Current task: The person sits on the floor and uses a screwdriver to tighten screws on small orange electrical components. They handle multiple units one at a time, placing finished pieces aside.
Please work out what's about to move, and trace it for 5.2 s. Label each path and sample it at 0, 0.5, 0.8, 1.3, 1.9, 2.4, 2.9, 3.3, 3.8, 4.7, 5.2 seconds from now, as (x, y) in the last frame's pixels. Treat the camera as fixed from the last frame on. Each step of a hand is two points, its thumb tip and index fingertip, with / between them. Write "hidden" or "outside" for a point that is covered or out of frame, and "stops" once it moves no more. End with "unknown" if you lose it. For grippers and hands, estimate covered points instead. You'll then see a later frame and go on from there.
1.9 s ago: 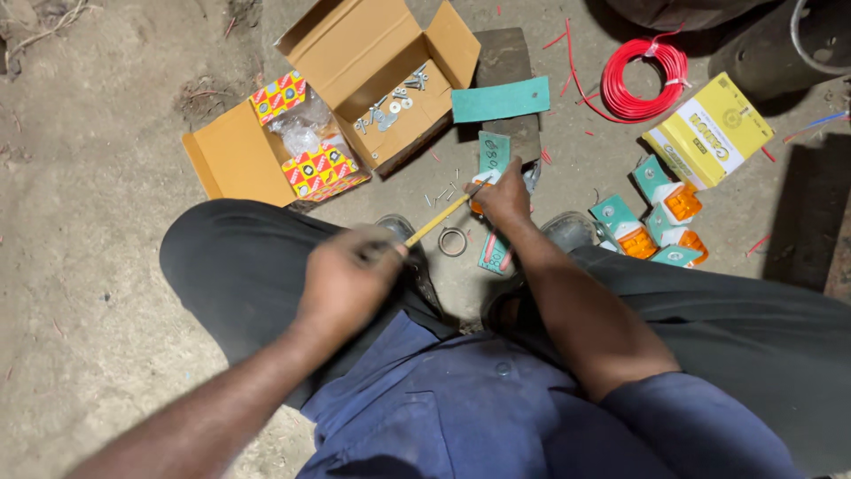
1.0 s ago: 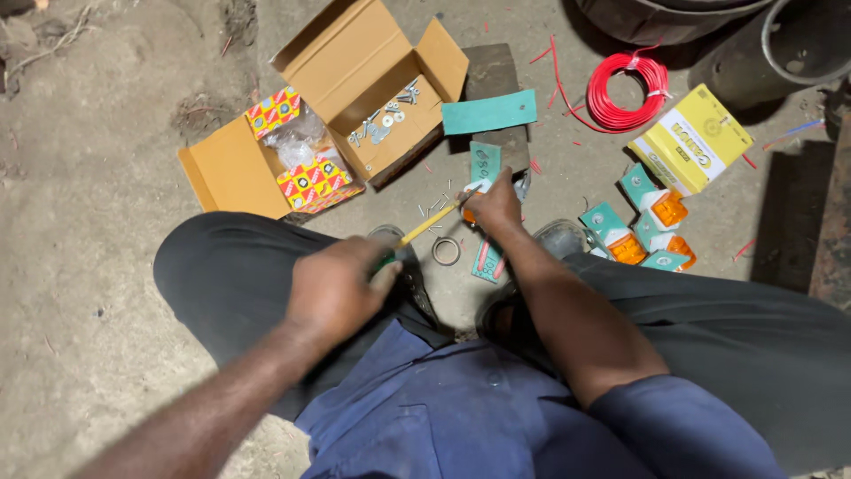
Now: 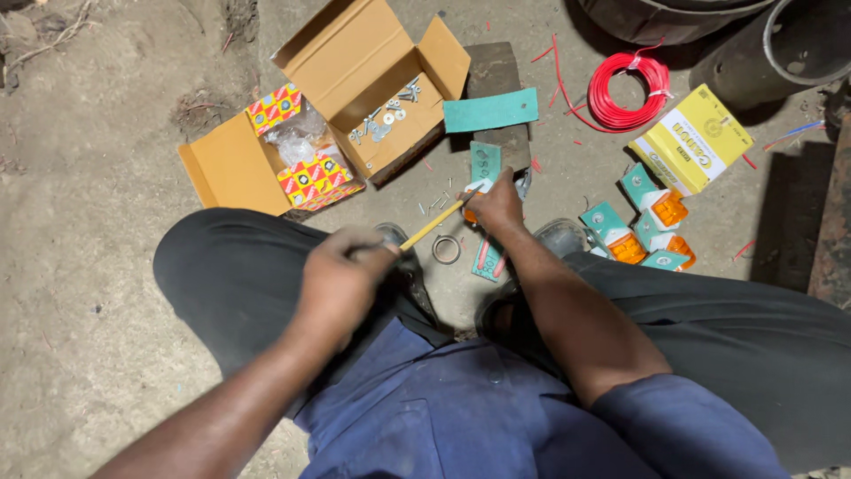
green-handled screwdriver with yellow shaft: (415, 238) (411, 239) (407, 231) (408, 232) (428, 251) (409, 240) (410, 239) (410, 238) (416, 236) (406, 228) (411, 225)
left hand: (399, 254)/(392, 239) (395, 255)/(387, 237) (374, 270)/(386, 248) (395, 258)/(391, 240) (400, 291)/(403, 272) (400, 269)/(395, 260) (395, 257)/(393, 255) (405, 247)/(391, 235) (411, 251)/(399, 237) (390, 259)/(386, 244) (391, 245)/(380, 233)

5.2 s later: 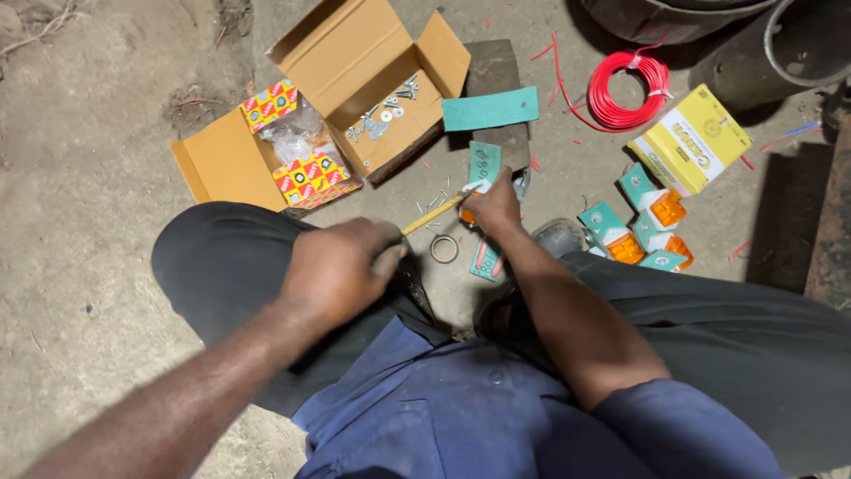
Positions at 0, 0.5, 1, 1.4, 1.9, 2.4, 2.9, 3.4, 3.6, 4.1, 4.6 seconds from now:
green-handled screwdriver with yellow shaft: (407, 229) (406, 233) (406, 232) (414, 237) (421, 245) (426, 246) (427, 240) (419, 244) (418, 239) (415, 236) (404, 239)
left hand: (387, 249)/(375, 236) (396, 256)/(388, 238) (393, 239)/(381, 238) (385, 272)/(386, 257) (400, 291)/(400, 277) (415, 293)/(412, 281) (408, 280)/(408, 266) (415, 257)/(400, 256) (399, 271)/(397, 258) (390, 272)/(391, 258) (396, 260)/(386, 244)

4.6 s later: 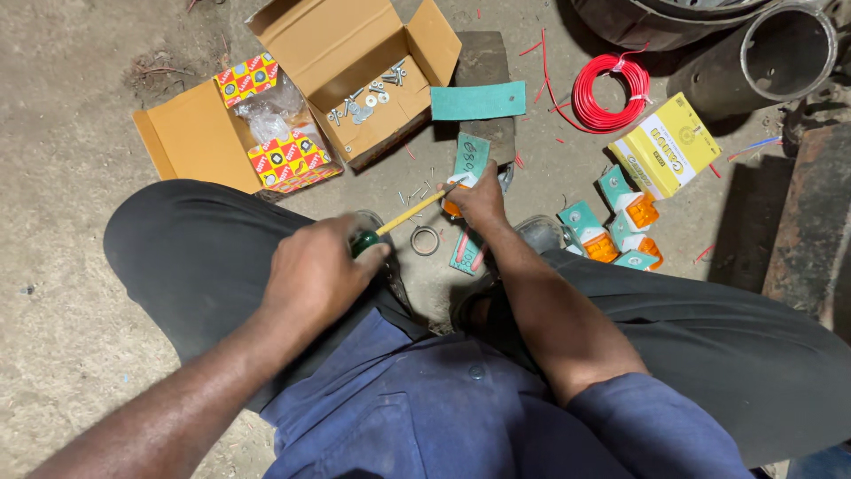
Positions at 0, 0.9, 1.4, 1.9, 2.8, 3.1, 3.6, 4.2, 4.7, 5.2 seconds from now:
green-handled screwdriver with yellow shaft: (387, 228) (398, 230) (411, 236) (437, 235) (449, 237) (446, 231) (445, 237) (433, 229) (428, 237) (444, 238)
orange and white lamp on teal strip: (463, 180) (465, 179) (470, 174) (516, 152) (536, 141) (539, 140) (538, 142) (552, 125) (540, 128) (556, 125)
left hand: (377, 248)/(368, 232) (378, 265)/(377, 253) (392, 286)/(390, 271) (406, 294)/(417, 259) (430, 280)/(419, 247) (417, 260)/(419, 259) (416, 262)/(406, 242) (394, 259)/(386, 251) (386, 288)/(373, 273) (418, 288)/(403, 266)
right hand: (436, 183)/(472, 164) (440, 183)/(466, 159) (442, 180)/(478, 153) (486, 154)/(529, 141) (501, 144)/(562, 113) (503, 143)/(559, 123) (505, 146)/(563, 124) (517, 128)/(576, 110) (504, 131)/(564, 110) (516, 130)/(576, 113)

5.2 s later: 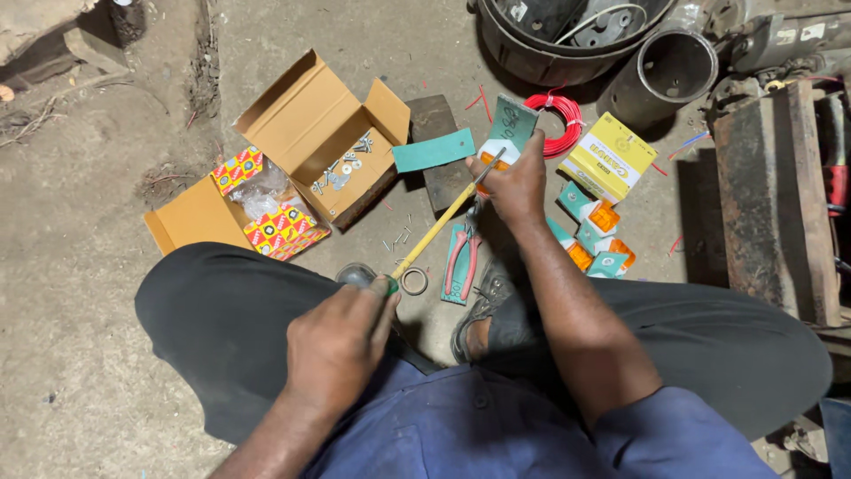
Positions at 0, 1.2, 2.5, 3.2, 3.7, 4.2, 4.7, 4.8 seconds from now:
green-handled screwdriver with yellow shaft: (414, 254) (371, 91) (354, 111) (456, 144) (465, 218) (477, 224) (469, 224) (467, 225)
orange and white lamp on teal strip: (501, 150) (456, 191) (469, 147) (537, 144) (564, 124) (567, 128) (562, 133) (563, 133)
left hand: (398, 303)/(382, 285) (412, 167)/(397, 162) (425, 180)/(411, 172) (412, 238)/(399, 222) (411, 293)/(396, 257) (434, 285)/(431, 255) (422, 282)/(415, 255) (421, 281)/(416, 257)
right hand: (469, 162)/(515, 138) (503, 176)/(474, 194) (541, 143)/(533, 124) (524, 132)/(545, 110) (535, 119)/(556, 104) (539, 121)/(560, 105) (535, 127)/(555, 109) (533, 128)/(554, 111)

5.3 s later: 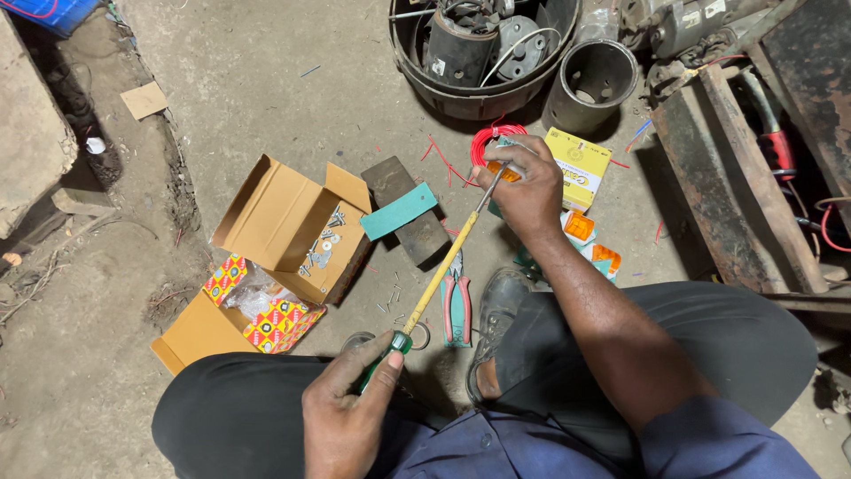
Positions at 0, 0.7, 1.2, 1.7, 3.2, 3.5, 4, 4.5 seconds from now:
green-handled screwdriver with yellow shaft: (431, 290) (414, 293) (416, 293) (418, 290) (416, 296) (429, 305) (428, 305) (423, 297)
left hand: (395, 358)/(388, 336) (382, 361)/(370, 333) (386, 363)/(368, 337) (389, 355)/(374, 333) (376, 351)/(363, 332) (381, 348)/(393, 342) (399, 353)/(404, 351) (382, 355)/(372, 345)
right hand: (477, 175)/(491, 157) (471, 182)/(483, 165) (474, 183)/(510, 130) (475, 177)/(503, 141) (473, 182)/(500, 142) (477, 179)/(506, 142) (476, 181)/(510, 136) (471, 184)/(502, 149)

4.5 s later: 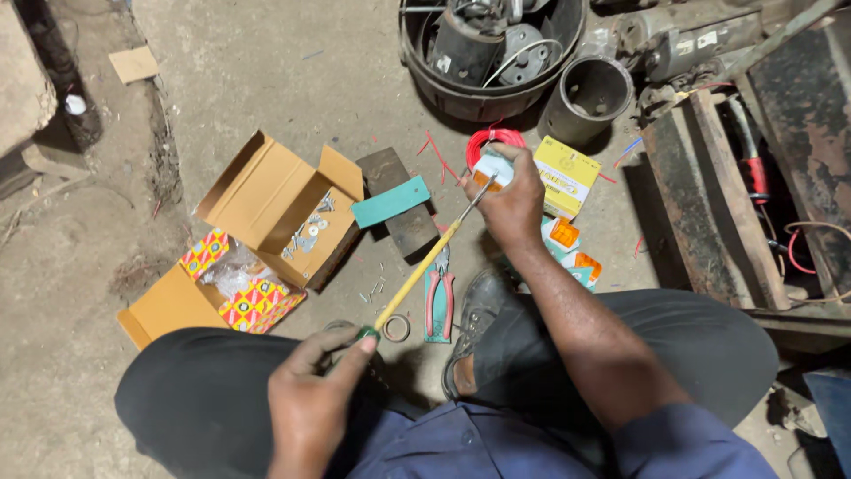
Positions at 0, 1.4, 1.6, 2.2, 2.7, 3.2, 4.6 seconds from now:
left hand: (361, 340)/(351, 330) (369, 351)/(370, 344) (371, 346)/(376, 339) (373, 354)/(361, 327) (371, 355)/(357, 333) (377, 353)/(364, 337) (401, 360)/(386, 341)
right hand: (463, 180)/(496, 149) (463, 181)/(497, 148) (464, 184)/(497, 152) (466, 180)/(501, 146) (467, 179)/(502, 146) (472, 176)/(508, 146) (479, 190)/(507, 155)

